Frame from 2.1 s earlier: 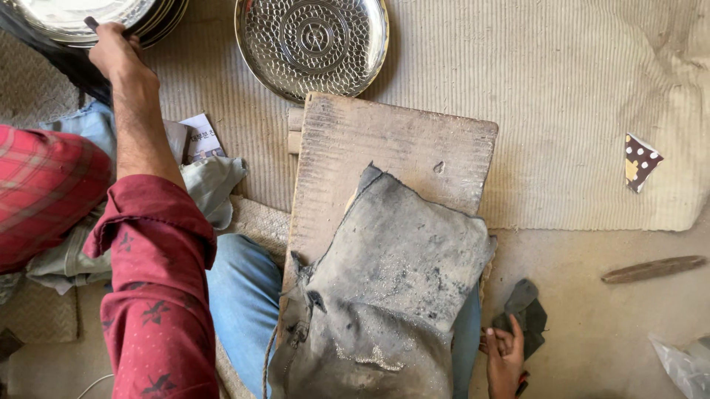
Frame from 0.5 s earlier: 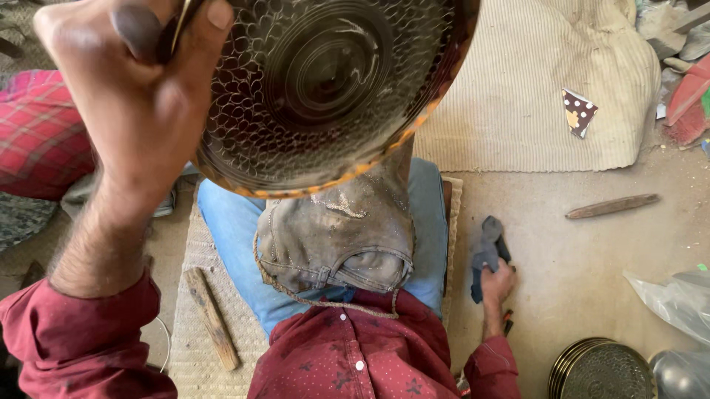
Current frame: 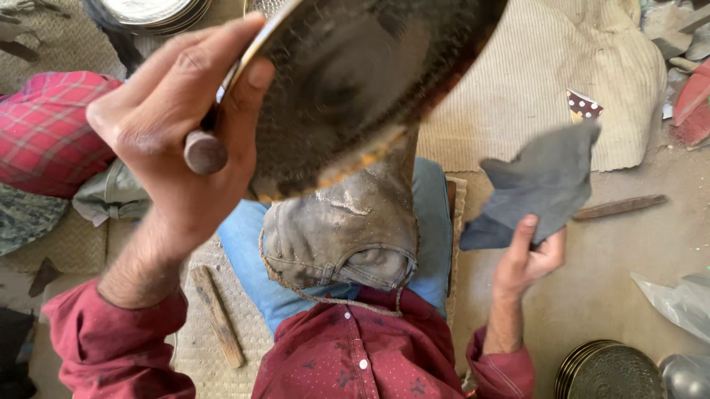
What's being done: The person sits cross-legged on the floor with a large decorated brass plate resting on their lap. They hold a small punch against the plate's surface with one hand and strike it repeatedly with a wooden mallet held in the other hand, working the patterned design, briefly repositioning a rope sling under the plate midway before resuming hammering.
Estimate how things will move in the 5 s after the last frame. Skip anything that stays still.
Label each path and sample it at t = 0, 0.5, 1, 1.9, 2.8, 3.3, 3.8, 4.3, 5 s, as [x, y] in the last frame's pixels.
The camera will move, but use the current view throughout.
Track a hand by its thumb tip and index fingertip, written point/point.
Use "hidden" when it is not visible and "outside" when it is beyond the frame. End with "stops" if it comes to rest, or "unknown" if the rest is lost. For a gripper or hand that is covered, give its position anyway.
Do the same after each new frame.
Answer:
decorated brass plate: [349, 78] [404, 190] [387, 208] [360, 172] [367, 170] [365, 168] [365, 168] [365, 167] [364, 161]
metal punch with red band: [205, 144] [264, 194] [247, 194] [235, 113] [247, 151] [260, 269] [272, 92] [289, 90] [291, 80]
dark wiping cloth: [535, 186] [416, 159] [455, 125] [481, 245] stops
braided rope: [322, 299] [322, 299] [322, 299] [322, 299] [344, 257] [366, 225] [382, 119] [378, 116] [386, 112]
left hand: [249, 78]/[246, 39] [333, 176]/[330, 147] [318, 183]/[320, 159] [285, 121]/[289, 121] [278, 142]/[276, 129] [282, 261]/[274, 260] [310, 96]/[279, 88] [317, 77]/[296, 76] [308, 74]/[284, 83]
right hand: [530, 212]/[531, 201] [362, 214]/[372, 211] [391, 162]/[402, 170] [432, 306]/[432, 291] [430, 261]/[421, 255] [469, 219]/[459, 213] [527, 128]/[530, 108] [462, 140]/[454, 129] [470, 153]/[470, 152]

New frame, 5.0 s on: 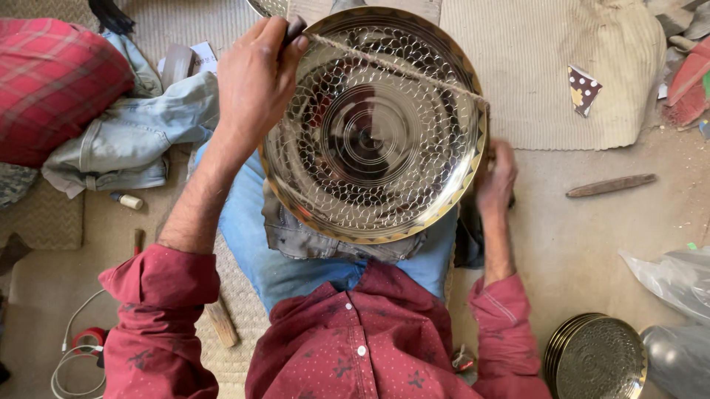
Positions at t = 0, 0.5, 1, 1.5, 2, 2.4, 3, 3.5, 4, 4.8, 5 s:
metal punch with red band: [292, 33] [271, 52] [242, 43] [329, 124] [382, 138] [395, 150] [408, 165] [411, 172] [409, 176] [378, 155] [399, 168]
dark wooden mallet: hidden hidden hidden hidden hidden [584, 206] [572, 223] [575, 227] [480, 203] [472, 117] [499, 149]
left hand: [311, 27]/[284, 37] [288, 54]/[265, 63] [257, 61]/[240, 43] [331, 142]/[333, 114] [386, 156]/[392, 118] [394, 170]/[409, 132] [397, 184]/[424, 144] [400, 190]/[432, 153] [394, 187]/[428, 157] [378, 169]/[379, 135] [391, 177]/[409, 146]
right hand: [476, 124]/[475, 124] [527, 142]/[571, 99] [579, 269]/[612, 226] [464, 220]/[473, 195] [464, 227]/[464, 215] [513, 263]/[523, 224] [487, 279]/[540, 234] [494, 266]/[557, 235] [498, 235]/[521, 200] [512, 184]/[502, 115] [503, 204]/[512, 148]

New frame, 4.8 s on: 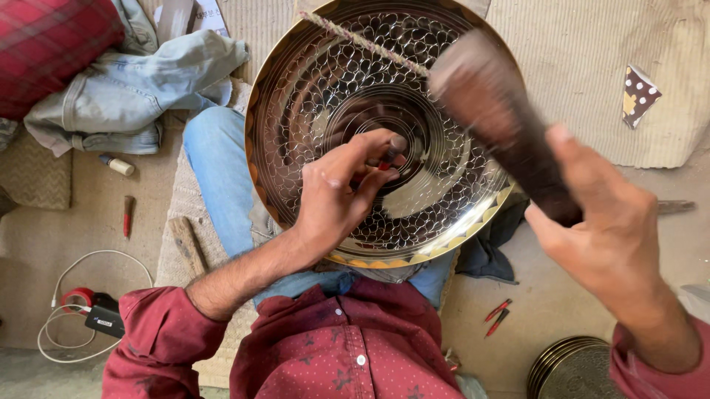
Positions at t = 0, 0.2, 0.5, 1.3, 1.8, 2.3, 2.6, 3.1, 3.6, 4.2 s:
metal punch with red band: [389, 157] [411, 172] [426, 191] [424, 200] [417, 181] [362, 160] [356, 169] [384, 156] [387, 157] [403, 165]
dark wooden mallet: [505, 127] [529, 167] [502, 232] [505, 242] [513, 207] [493, 114] [444, 152] [478, 133] [609, 116] [486, 165]
left hand: [387, 172]/[393, 136] [401, 180]/[426, 151] [404, 197]/[449, 180] [406, 213]/[454, 198] [393, 193]/[439, 166] [369, 173]/[366, 139] [365, 173]/[350, 144] [386, 170]/[388, 132] [384, 171]/[393, 138] [396, 182]/[415, 144]
right hand: [536, 209]/[542, 135] [521, 226]/[545, 172] [490, 257]/[532, 232] [476, 265]/[514, 242] [492, 248]/[530, 204] [530, 189]/[549, 109] [543, 194]/[483, 120] [533, 184]/[523, 119] [531, 199]/[587, 132] [505, 222]/[522, 147]

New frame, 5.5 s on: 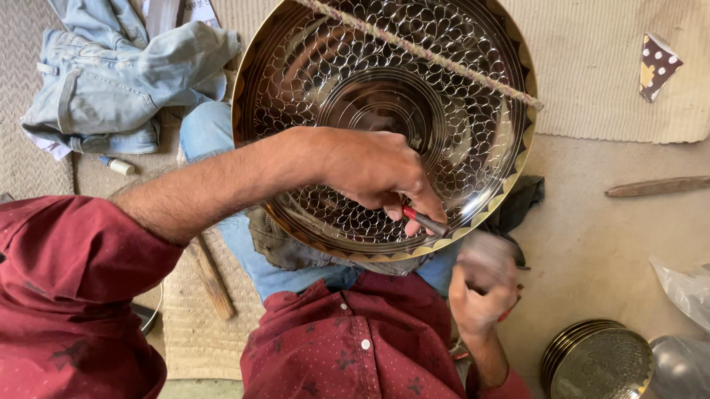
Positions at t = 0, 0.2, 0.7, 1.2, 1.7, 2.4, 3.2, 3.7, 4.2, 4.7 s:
metal punch with red band: [422, 219] [420, 220] [438, 189] [435, 195] [410, 149] [352, 136] [383, 145] [421, 156] [432, 186] [430, 193]
dark wooden mallet: [486, 264] [468, 248] [517, 230] [507, 240] [552, 131] [479, 78] [470, 121] [628, 155] [529, 209] [487, 216]
left hand: [404, 221]/[453, 228] [410, 217]/[454, 226] [419, 196]/[472, 187] [413, 197]/[466, 193] [399, 156]/[429, 122] [374, 152]/[349, 119] [390, 154]/[387, 117] [408, 174]/[434, 132] [412, 193]/[459, 175] [410, 183]/[461, 173]
right hand: [467, 254]/[487, 255] [460, 255]/[486, 248] [457, 258]/[504, 241] [481, 253]/[522, 240] [528, 207]/[565, 149] [521, 139]/[533, 50] [560, 171]/[522, 77] [539, 220]/[623, 161] [496, 246]/[524, 216] [483, 254]/[520, 230]

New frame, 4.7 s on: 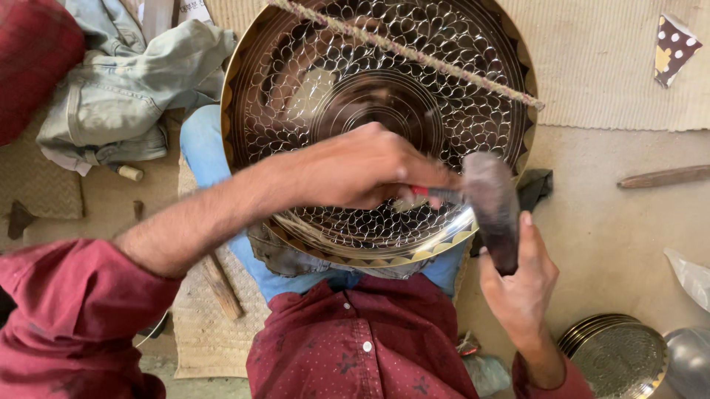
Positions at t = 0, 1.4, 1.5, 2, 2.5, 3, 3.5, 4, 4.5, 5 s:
metal punch with red band: [433, 193] [431, 184] [432, 186] [421, 162] [372, 142] [346, 161] [421, 145] [444, 177] [445, 192] [442, 176]
dark wooden mallet: [494, 213] [553, 209] [604, 253] [570, 171] [515, 101] [428, 120] [579, 257] [597, 276] [553, 231] [549, 224]
left hand: [412, 182]/[464, 173] [408, 189]/[464, 175] [409, 193]/[466, 178] [398, 177]/[441, 142] [371, 157]/[372, 116] [362, 163]/[331, 147] [414, 167]/[431, 118] [429, 194]/[474, 163] [421, 206]/[479, 184] [439, 194]/[477, 163]
right hand: [489, 250]/[527, 226] [522, 245]/[597, 216] [519, 257]/[614, 242] [522, 229]/[577, 174] [542, 170]/[535, 86] [556, 172]/[469, 93] [492, 234]/[568, 223] [525, 267]/[625, 274] [488, 257]/[520, 243] [496, 254]/[560, 232]

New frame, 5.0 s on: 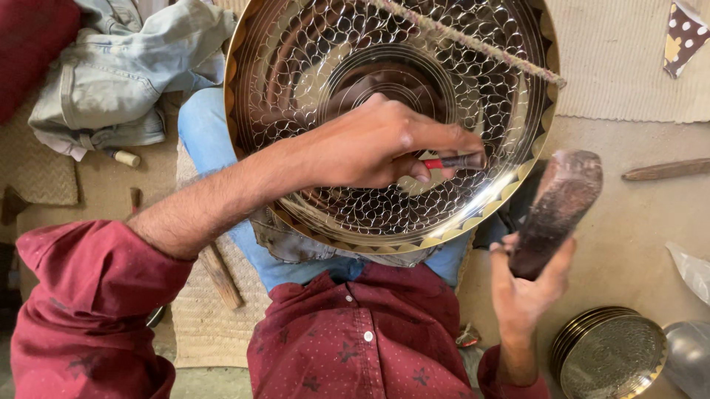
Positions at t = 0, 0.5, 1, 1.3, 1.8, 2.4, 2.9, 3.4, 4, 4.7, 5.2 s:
metal punch with red band: [449, 162] [451, 176] [445, 193] [413, 71] [368, 74] [307, 34] [203, 1] [245, 81] [247, 72] [240, 168] [379, 115]
dark wooden mallet: [555, 214] [587, 214] [529, 224] [594, 279] [571, 255] [528, 282] [463, 264] stops
left hand: [446, 181]/[485, 149] [428, 189]/[481, 162] [421, 194]/[481, 185] [405, 106]/[431, 51] [373, 103]/[374, 51] [316, 57]/[319, 11] [232, 9]/[201, 23] [252, 62]/[231, 102] [255, 68]/[226, 103] [258, 159]/[242, 164] [381, 143]/[380, 105]
right hand: [499, 245]/[565, 222] [503, 244]/[531, 225] [495, 248]/[539, 233] [491, 244]/[585, 245] [485, 241]/[541, 226] [472, 241]/[497, 239] [487, 250]/[487, 219] [559, 78]/[570, 32] [551, 97]/[569, 53] [564, 104]/[579, 55] [481, 261]/[476, 222]

